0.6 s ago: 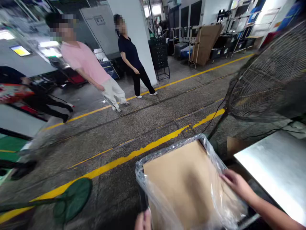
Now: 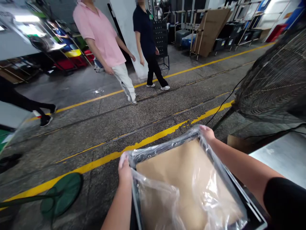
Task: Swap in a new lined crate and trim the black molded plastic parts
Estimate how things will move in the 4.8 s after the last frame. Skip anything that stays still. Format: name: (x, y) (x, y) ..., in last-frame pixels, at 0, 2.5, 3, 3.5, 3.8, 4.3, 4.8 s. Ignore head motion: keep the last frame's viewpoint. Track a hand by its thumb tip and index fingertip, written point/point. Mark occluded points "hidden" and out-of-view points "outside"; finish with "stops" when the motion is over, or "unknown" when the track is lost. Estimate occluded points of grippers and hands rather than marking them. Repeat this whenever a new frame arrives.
clear plastic liner bag: (186, 188) (179, 168) (179, 166) (182, 199) (182, 199) (182, 197) (186, 200)

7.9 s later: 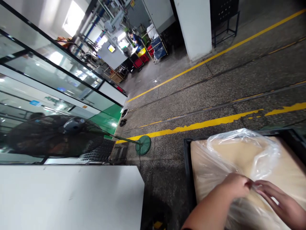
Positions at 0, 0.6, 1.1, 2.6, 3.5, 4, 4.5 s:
clear plastic liner bag: (244, 176) (246, 177) (245, 178) (240, 177) (244, 171) (246, 170) (238, 171)
left hand: (253, 188)/(257, 188) (245, 178)/(246, 186) (248, 182)/(248, 181) (239, 189)/(244, 194) (218, 132)/(215, 136) (212, 133)/(210, 133) (245, 153)/(248, 150)
right hand: (259, 196)/(255, 190) (254, 183)/(252, 174) (253, 191)/(249, 189) (237, 161)/(240, 161) outside (288, 215)/(274, 209) (251, 157)/(249, 159)

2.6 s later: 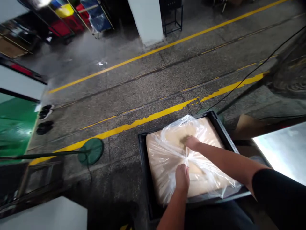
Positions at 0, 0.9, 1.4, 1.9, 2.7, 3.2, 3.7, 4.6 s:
clear plastic liner bag: (186, 158) (188, 156) (189, 157) (184, 157) (183, 161) (186, 166) (188, 164) (191, 160)
left hand: (186, 170)/(189, 172) (168, 126)/(165, 130) (162, 128)/(161, 128) (188, 140)/(190, 137) (173, 127)/(176, 122) (200, 156)/(201, 148) (195, 152)/(200, 151) unknown
right hand: (184, 146)/(186, 145) (214, 190)/(214, 194) (212, 184)/(206, 183) (192, 143)/(190, 144) (198, 153)/(198, 152) unknown

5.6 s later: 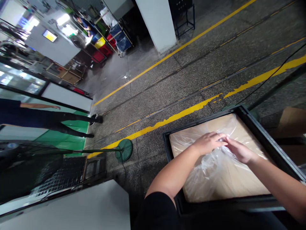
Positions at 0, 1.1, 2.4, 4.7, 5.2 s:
clear plastic liner bag: (220, 158) (214, 153) (215, 151) (298, 160) (298, 160)
left hand: (222, 145)/(228, 144) (198, 157)/(200, 163) (220, 154)/(224, 156) unknown
right hand: (225, 138)/(218, 139) (236, 134)/(235, 137) (224, 156)/(221, 155) outside unknown

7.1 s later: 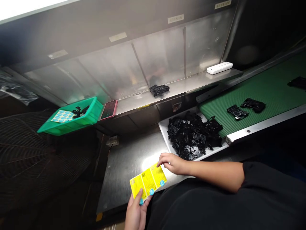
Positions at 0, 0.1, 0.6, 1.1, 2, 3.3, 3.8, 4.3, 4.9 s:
yellow label sheet: (148, 181) (149, 183) (137, 198) (148, 188) (144, 191) (153, 212) (157, 210) (159, 210) (146, 203)
white label backing paper: hidden hidden hidden hidden hidden (150, 183) (151, 182) (152, 181) (158, 157)
left hand: (143, 189)/(141, 182) (144, 190)/(142, 184) (132, 198)/(135, 185) (137, 205)/(141, 197) (134, 200)/(135, 198) (138, 206)/(146, 190) (141, 202)/(149, 208) (143, 200)/(150, 192) (132, 203)/(135, 202)
right hand: (166, 164)/(158, 168) (167, 167)/(155, 168) (158, 178)/(158, 180) (159, 167)/(163, 170) (159, 160)/(149, 158) (146, 178)/(156, 180) (148, 176)/(160, 173) (150, 178)/(162, 173) (157, 153)/(158, 153)

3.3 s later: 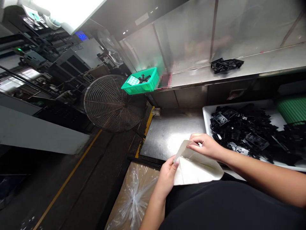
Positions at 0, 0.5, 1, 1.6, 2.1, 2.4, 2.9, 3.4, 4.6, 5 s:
yellow label sheet: (194, 172) (196, 173) (197, 174) (183, 163) (184, 163) (195, 169) (187, 166) (180, 164) (184, 173) (182, 173)
white label backing paper: (189, 151) (190, 151) (191, 151) (199, 134) (198, 132) (193, 137) (192, 133) hidden hidden hidden
left hand: (178, 161)/(182, 155) (178, 161)/(182, 168) (180, 160)/(184, 159) (169, 158)/(169, 158) (167, 160)/(170, 151) (182, 161)/(182, 148) unknown
right hand: (187, 146)/(195, 152) (188, 146)/(200, 149) (189, 147)/(201, 149) (201, 131)/(200, 131) (201, 129)/(199, 129) (194, 133)/(194, 136) (201, 122)/(199, 118) (188, 141)/(186, 142) (183, 157)/(184, 156) (184, 159)/(183, 157)

